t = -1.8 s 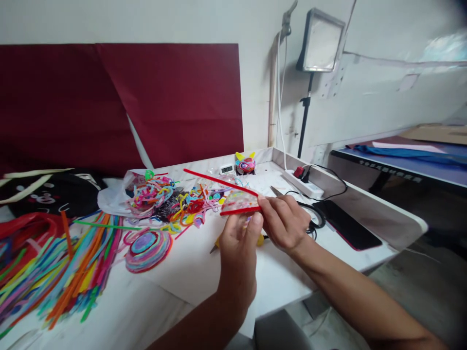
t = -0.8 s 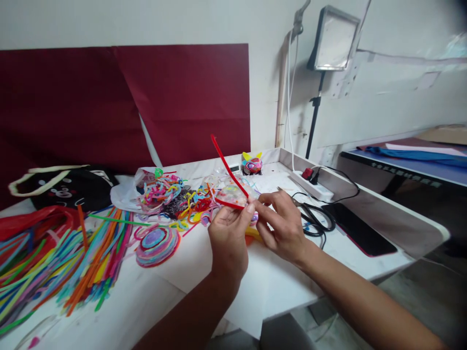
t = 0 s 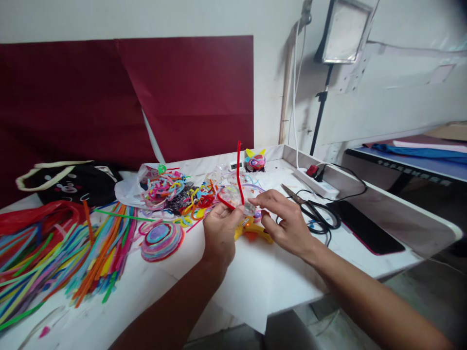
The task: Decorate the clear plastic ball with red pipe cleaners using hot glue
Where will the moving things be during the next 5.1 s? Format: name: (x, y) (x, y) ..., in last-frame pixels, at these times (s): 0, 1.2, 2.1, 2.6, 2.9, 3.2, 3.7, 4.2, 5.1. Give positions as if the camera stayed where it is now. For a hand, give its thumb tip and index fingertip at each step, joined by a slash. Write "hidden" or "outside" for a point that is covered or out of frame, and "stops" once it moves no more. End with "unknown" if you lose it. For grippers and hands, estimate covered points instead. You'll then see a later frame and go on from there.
clear plastic ball with red pipe cleaner: (235, 198) (204, 205) (206, 208) (210, 210) stops
yellow hot glue gun: (252, 229) (246, 220) (260, 183) (262, 202) (260, 210) (256, 214) (259, 216) stops
left hand: (247, 204)/(240, 199) (208, 211)/(205, 203) (211, 214)/(211, 208) (215, 216)/(215, 209) (215, 216)/(214, 211) (216, 217)/(215, 210) (218, 217)/(216, 211) stops
right hand: (267, 212)/(248, 203) (263, 222)/(261, 224) (261, 201)/(266, 202) (256, 221)/(252, 214) (256, 230)/(251, 223) (252, 231)/(249, 223) (255, 235)/(252, 228) (258, 239)/(253, 223) (258, 238)/(253, 225)

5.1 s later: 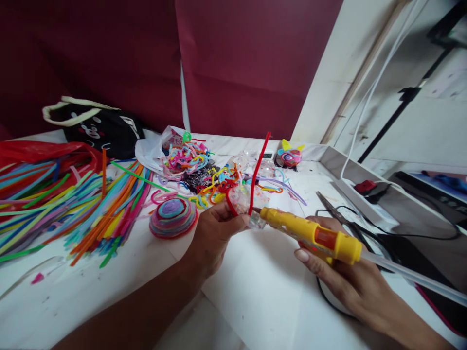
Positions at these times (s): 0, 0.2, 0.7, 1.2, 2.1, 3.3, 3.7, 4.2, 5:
yellow hot glue gun: (312, 235) (312, 233) (312, 233) (312, 232) (311, 236) (313, 234) (313, 232) (332, 219) (288, 242)
left hand: (256, 217)/(251, 205) (256, 218)/(252, 208) (256, 220)/(252, 210) (257, 223)/(254, 213) (256, 221)/(253, 210) (256, 222)/(254, 212) (257, 226)/(253, 216) (258, 223)/(257, 214) (250, 212)/(244, 199)
right hand: (301, 258)/(291, 236) (301, 258)/(293, 234) (302, 256)/(293, 236) (304, 254)/(294, 234) (302, 258)/(294, 230) (303, 255)/(294, 234) (304, 256)/(298, 233) (311, 237)/(306, 231) (292, 243)/(301, 247)

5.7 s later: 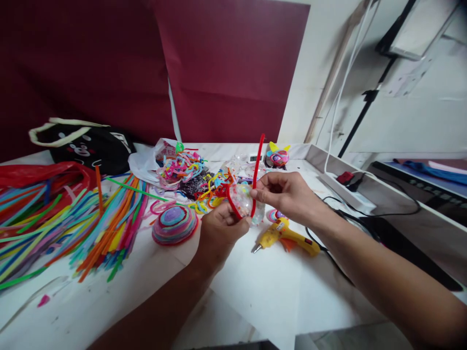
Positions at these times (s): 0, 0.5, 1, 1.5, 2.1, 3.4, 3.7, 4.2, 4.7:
clear plastic ball with red pipe cleaner: (245, 202) (245, 204) (246, 206) (245, 207) (242, 207) (245, 206) (248, 209) (252, 212) (248, 210)
right hand: (247, 195)/(260, 199) (247, 196)/(257, 200) (248, 195)/(254, 199) (248, 196)/(251, 199) (246, 198)/(249, 201) (245, 206)/(254, 193) (251, 210)/(256, 199) (250, 210)/(262, 201) (251, 193)/(260, 197)

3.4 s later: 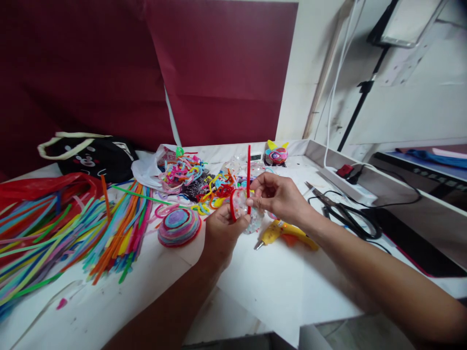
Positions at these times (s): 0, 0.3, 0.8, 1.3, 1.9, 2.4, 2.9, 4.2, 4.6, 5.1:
clear plastic ball with red pipe cleaner: (244, 205) (247, 208) (251, 210) (247, 208) (246, 204) (255, 205) stops
left hand: (252, 217)/(246, 211) (256, 220)/(251, 210) (257, 222)/(252, 211) (254, 219)/(249, 207) (255, 216)/(250, 208) (255, 220)/(259, 207) (263, 219)/(263, 206) (262, 217)/(253, 200) (260, 216)/(254, 206) (252, 212)/(252, 210)
right hand: (244, 205)/(252, 192) (250, 208)/(254, 198) (248, 208)/(260, 199) (249, 192)/(258, 195) (251, 212)/(258, 199) (260, 209)/(265, 198) (262, 208)/(265, 197) (261, 215)/(259, 194) stops

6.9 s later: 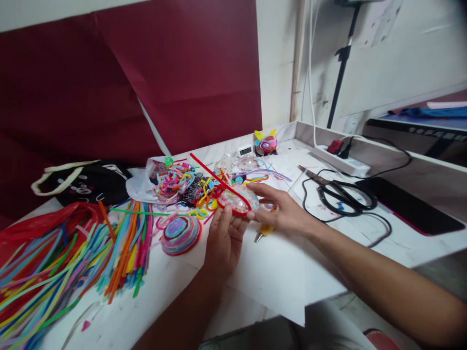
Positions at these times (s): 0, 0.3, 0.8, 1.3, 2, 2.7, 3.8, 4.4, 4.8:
clear plastic ball with red pipe cleaner: (238, 200) (238, 201) (238, 204) (234, 203) (226, 202) stops
yellow hot glue gun: (267, 229) (267, 229) (267, 229) (279, 219) (277, 199) (281, 200) (277, 203) stops
left hand: (233, 204)/(231, 204) (235, 205)/(234, 204) (244, 209)/(238, 199) (234, 204)/(231, 201) (227, 203)/(224, 203) (226, 204)/(225, 206) (231, 206)/(228, 206) stops
right hand: (248, 216)/(243, 186) (247, 218)/(242, 189) (270, 200)/(260, 189) (295, 225)/(294, 223) (293, 212)/(292, 204) (281, 217)/(288, 207) stops

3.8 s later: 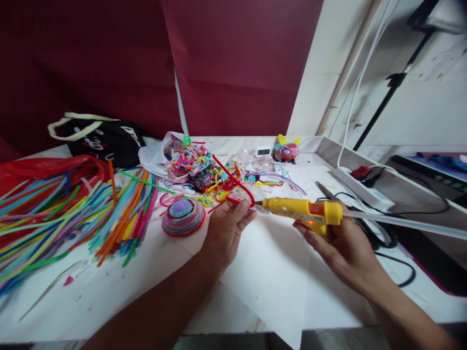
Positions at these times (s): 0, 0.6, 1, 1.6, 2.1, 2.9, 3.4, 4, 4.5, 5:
yellow hot glue gun: (305, 212) (306, 214) (304, 214) (305, 213) (305, 213) (310, 202) (288, 231) (279, 238) stops
left hand: (251, 201)/(245, 201) (252, 202)/(245, 201) (252, 202)/(245, 201) (253, 204)/(246, 202) (253, 203)/(247, 203) (255, 205)/(249, 205) (248, 199)/(241, 198) (257, 204)/(249, 200) (260, 208)/(252, 204) (262, 208)/(254, 199)
right hand: (302, 231)/(306, 215) (303, 232)/(306, 219) (302, 232)/(307, 217) (300, 231)/(307, 218) (301, 231)/(306, 213) (302, 218)/(310, 208) (294, 241)/(288, 227) (258, 200)/(265, 195) (259, 206)/(265, 196) (261, 205)/(263, 193)

